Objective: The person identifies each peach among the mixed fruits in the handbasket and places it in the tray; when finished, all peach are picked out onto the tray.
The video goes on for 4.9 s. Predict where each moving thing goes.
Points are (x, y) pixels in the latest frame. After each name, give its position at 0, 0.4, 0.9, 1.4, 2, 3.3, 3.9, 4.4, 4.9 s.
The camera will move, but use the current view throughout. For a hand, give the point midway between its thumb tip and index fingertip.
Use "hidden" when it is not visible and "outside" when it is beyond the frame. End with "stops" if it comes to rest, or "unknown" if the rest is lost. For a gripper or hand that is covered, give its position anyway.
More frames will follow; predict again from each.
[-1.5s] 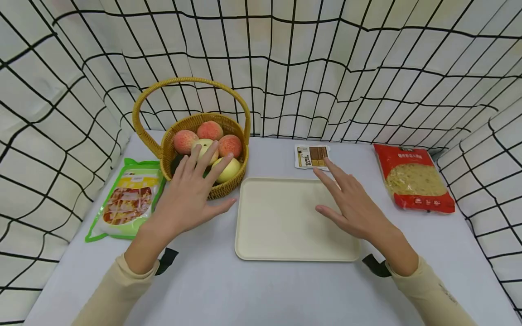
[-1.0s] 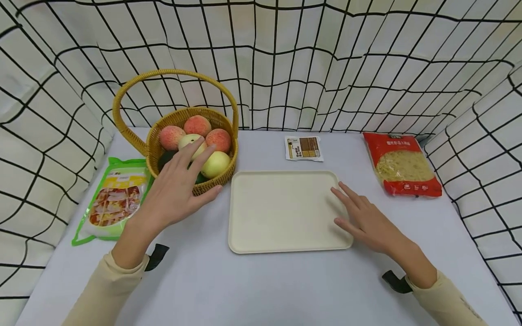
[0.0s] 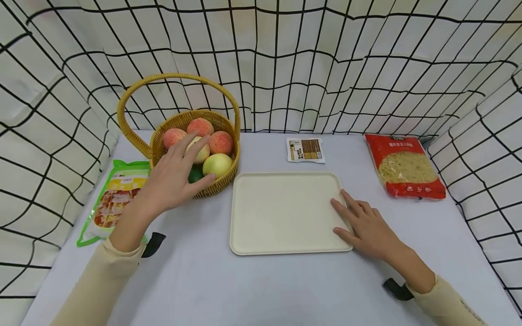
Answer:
pale yellow peach: (196, 149) (196, 149) (196, 149) (197, 150) (197, 148) (200, 146) (237, 161) (257, 177) (264, 189)
left hand: (203, 156) (193, 131) (193, 132) (194, 143) (195, 146) (201, 142) (237, 161) (257, 177) (263, 189)

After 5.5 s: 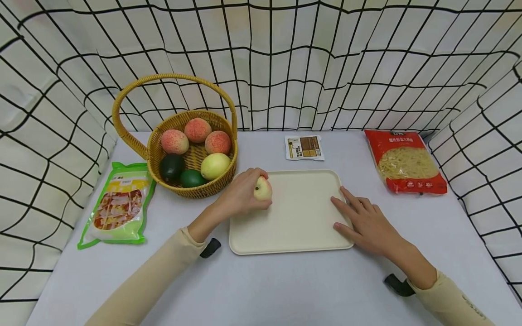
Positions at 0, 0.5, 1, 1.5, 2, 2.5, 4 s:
pale yellow peach: (259, 189) (259, 190) (261, 192) (273, 198) (287, 203) stops
left hand: (259, 191) (259, 190) (262, 186) (262, 183) (227, 153) (191, 122) (197, 121)

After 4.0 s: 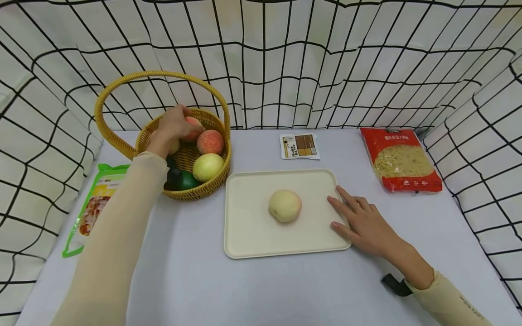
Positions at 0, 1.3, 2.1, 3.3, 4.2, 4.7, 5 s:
pink-red peach: (190, 129) (180, 117) (177, 114) (213, 160) (246, 195) (249, 203) (249, 202)
left hand: (188, 120) (175, 109) (175, 108) (212, 158) (243, 196) (246, 204) (247, 202)

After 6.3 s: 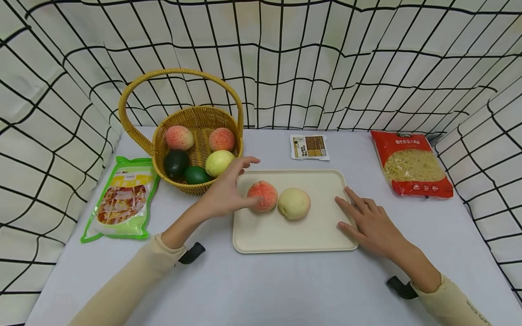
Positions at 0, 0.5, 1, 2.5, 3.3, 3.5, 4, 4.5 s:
pink-red peach: (179, 139) (179, 139) (179, 139) (184, 137) (184, 136) (185, 134) (184, 127) (184, 124)
left hand: (250, 179) (213, 134) (195, 114) (182, 133) (181, 128) (180, 130) (177, 116) (183, 114)

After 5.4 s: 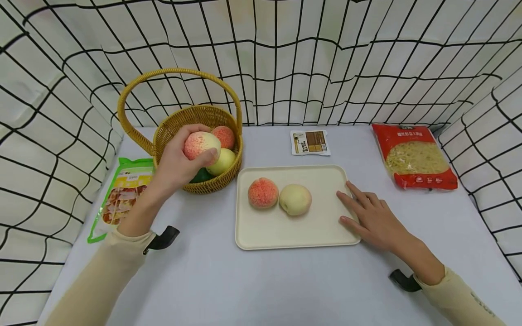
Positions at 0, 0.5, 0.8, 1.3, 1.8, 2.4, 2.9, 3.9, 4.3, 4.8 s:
pink-red peach: (202, 149) (230, 184) (250, 207) (263, 225) (265, 230) (267, 229) (277, 231) stops
left hand: (204, 141) (233, 179) (252, 203) (266, 224) (268, 228) (267, 226) (256, 202) (209, 118) (215, 125) (218, 132)

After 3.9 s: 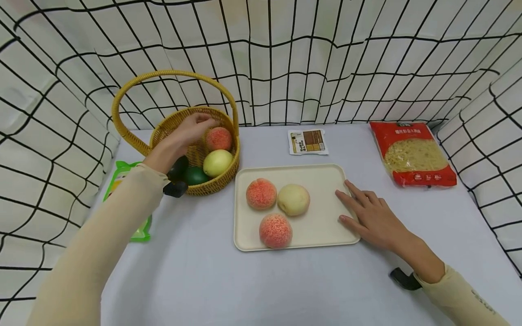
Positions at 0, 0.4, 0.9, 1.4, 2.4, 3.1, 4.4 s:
pink-red peach: (219, 139) (219, 139) (219, 138) (209, 133) (204, 130) (217, 143) (312, 210)
left hand: (205, 119) (211, 126) (215, 133) (205, 127) (203, 123) (217, 137) (313, 209)

